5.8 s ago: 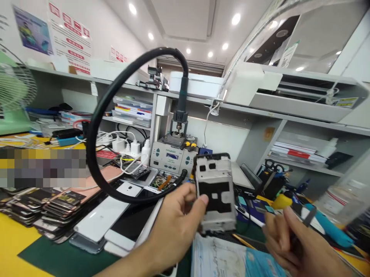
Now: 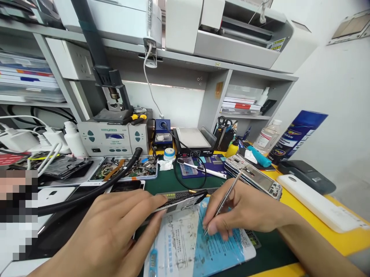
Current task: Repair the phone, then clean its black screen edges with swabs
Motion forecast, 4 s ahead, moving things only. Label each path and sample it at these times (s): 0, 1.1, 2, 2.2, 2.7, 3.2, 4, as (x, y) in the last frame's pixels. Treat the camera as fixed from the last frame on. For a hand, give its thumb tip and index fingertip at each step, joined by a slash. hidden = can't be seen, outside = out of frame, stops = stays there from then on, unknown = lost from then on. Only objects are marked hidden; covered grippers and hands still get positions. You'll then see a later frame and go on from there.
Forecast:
metal tweezers: (224, 202) (236, 214) (238, 213) (237, 214) (236, 198) (237, 208) (239, 216)
left hand: (156, 215)/(166, 204) (163, 210)/(172, 208) (161, 213)/(171, 209) (171, 214)/(174, 201) (186, 220)/(185, 195) (162, 218)/(169, 209) (161, 212)/(171, 210)
right hand: (205, 230)/(203, 230) (197, 216)/(192, 212) (200, 216)/(196, 215) (198, 213)/(194, 209) (209, 231)/(208, 224) (212, 245)/(212, 244) (199, 220)/(191, 215)

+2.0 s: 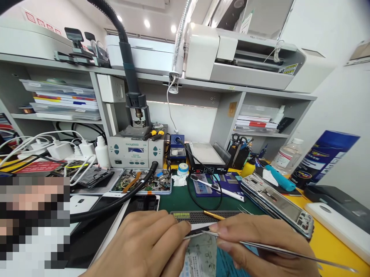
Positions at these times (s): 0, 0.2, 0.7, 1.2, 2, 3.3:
metal tweezers: (266, 247) (265, 247) (261, 228) (262, 239) (268, 250) (262, 249)
left hand: (184, 235)/(192, 232) (194, 238)/(195, 224) (210, 247)/(206, 218) (182, 241)/(189, 232) (183, 234)/(192, 233) (185, 233)/(192, 231)
right hand: (222, 243)/(221, 243) (220, 240)/(219, 236) (233, 264)/(232, 254) outside (221, 248)/(215, 242) (221, 242)/(215, 239)

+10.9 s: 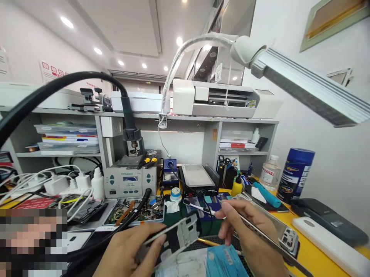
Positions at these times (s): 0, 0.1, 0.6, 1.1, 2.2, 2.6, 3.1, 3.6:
silver and black phone frame: hidden (169, 241) (174, 245) (193, 233) (256, 210) (254, 211) (254, 211) hidden
metal tweezers: (266, 239) (261, 232) (237, 218) (231, 210) (268, 260) stops
right hand: (223, 202)/(220, 208) (222, 198)/(218, 203) (204, 216)/(203, 221) (212, 204)/(207, 199) (265, 216)/(260, 205) stops

